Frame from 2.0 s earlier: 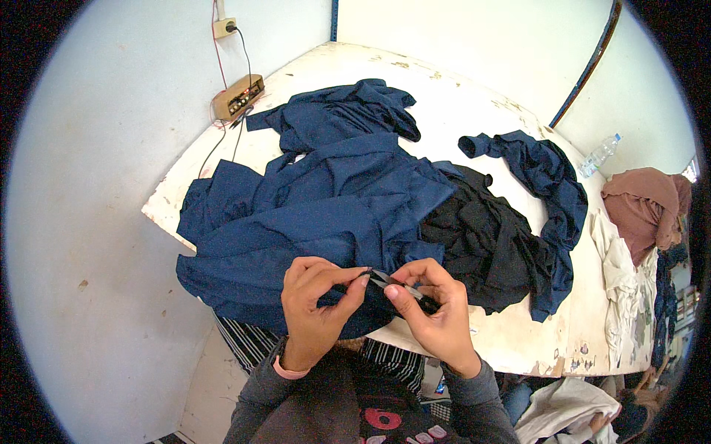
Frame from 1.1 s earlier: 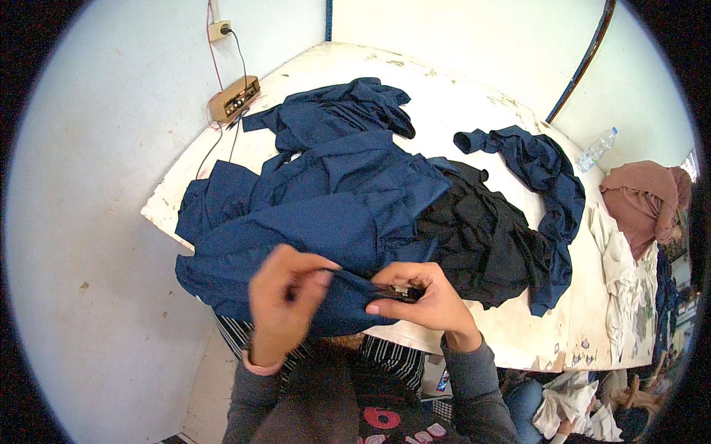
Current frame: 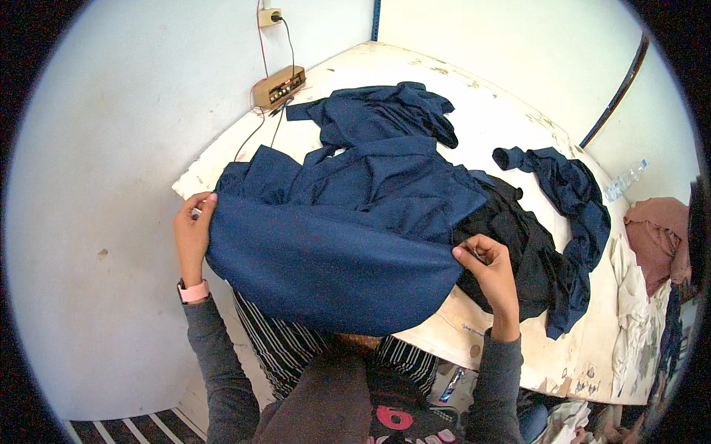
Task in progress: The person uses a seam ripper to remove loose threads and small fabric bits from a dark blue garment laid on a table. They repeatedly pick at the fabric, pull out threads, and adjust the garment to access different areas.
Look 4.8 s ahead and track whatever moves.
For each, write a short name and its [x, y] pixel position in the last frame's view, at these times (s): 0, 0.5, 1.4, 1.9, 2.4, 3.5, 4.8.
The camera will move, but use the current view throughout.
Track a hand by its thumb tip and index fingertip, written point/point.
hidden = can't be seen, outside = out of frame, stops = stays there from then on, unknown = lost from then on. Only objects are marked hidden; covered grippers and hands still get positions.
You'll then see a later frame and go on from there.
dark blue button-up shirt: [339, 239] [350, 237] [351, 221] [353, 224] [354, 225] [350, 221] [314, 247]
black thread snips: [479, 255] [473, 262] [460, 274] [438, 287] [436, 286] [338, 268] [367, 252]
left hand: [213, 198]/[211, 197] [318, 245]/[316, 234] [401, 285]/[402, 278] [388, 276]/[389, 271] [391, 281]/[391, 274] [258, 222]/[261, 226] [128, 222]/[126, 228]
right hand: [454, 251]/[459, 255] [451, 260]/[457, 265] [430, 268]/[438, 267] [414, 288]/[426, 269] [411, 288]/[422, 274] [312, 285]/[312, 276] [355, 262]/[353, 245]

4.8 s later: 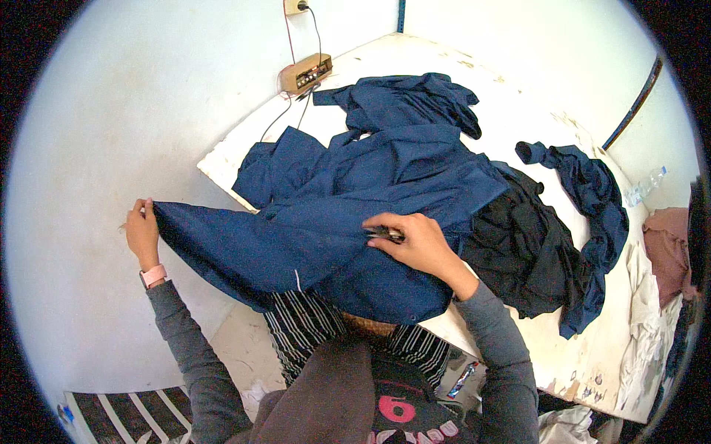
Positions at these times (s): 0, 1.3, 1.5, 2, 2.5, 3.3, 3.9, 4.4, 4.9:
dark blue button-up shirt: [333, 228] [379, 196] [378, 196] [380, 197] [388, 206] [391, 165] [398, 184] [445, 128] [416, 207]
black thread snips: [386, 233] [457, 234] [452, 240] [439, 265] [510, 231] [518, 174] [471, 309] hidden [611, 301]
left hand: [148, 199]/[145, 205] [409, 273]/[421, 252] [405, 276]/[431, 256] [396, 273]/[423, 233] [351, 273]/[343, 211] [261, 101]/[244, 65] [350, 145]/[314, 143] [278, 46]/[285, 41] [333, 228]/[346, 232]
right hand: [373, 242]/[372, 226] [441, 233]/[445, 233] [440, 234]/[446, 230] [413, 258]/[432, 260] [472, 212]/[485, 216] [491, 175]/[497, 156] [447, 322]/[444, 306] unknown

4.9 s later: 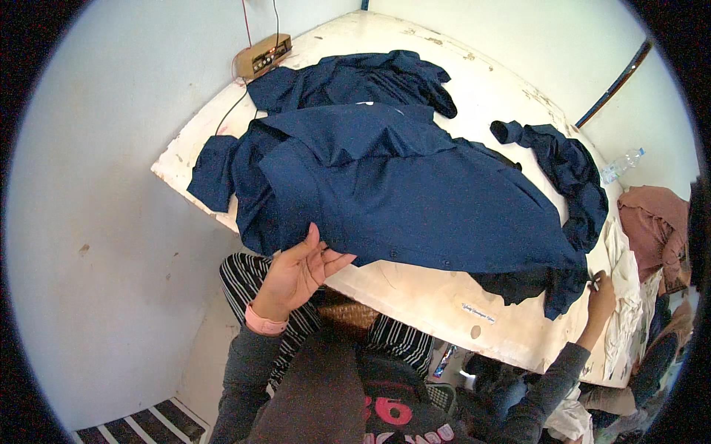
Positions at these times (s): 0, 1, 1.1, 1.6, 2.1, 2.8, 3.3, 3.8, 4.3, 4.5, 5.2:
dark blue button-up shirt: [394, 194] [399, 204] [398, 206] [400, 207] [398, 204] [394, 202] [393, 198] [391, 198] [392, 200] stops
black thread snips: [595, 282] [371, 295] [370, 291] [357, 277] [409, 265] [440, 263] [394, 263] [413, 261] [422, 275] [443, 274] [463, 282]
left hand: [306, 228]/[321, 232] [313, 259]/[325, 262] [311, 259]/[322, 262] [319, 260]/[325, 266] [302, 259]/[313, 260] [279, 227]/[261, 209] [279, 225]/[264, 213] [272, 223]/[260, 211] [267, 223]/[260, 214] [266, 223]/[257, 216] [263, 216]/[259, 218]
right hand: [594, 289]/[599, 277] [358, 297]/[368, 278] [357, 294]/[367, 277] [357, 283]/[360, 269] [407, 273]/[411, 256] [432, 269]/[441, 247] [410, 275]/[400, 259] [418, 273]/[420, 256] [437, 285]/[432, 270] [454, 286]/[453, 268] [474, 296]/[471, 279]

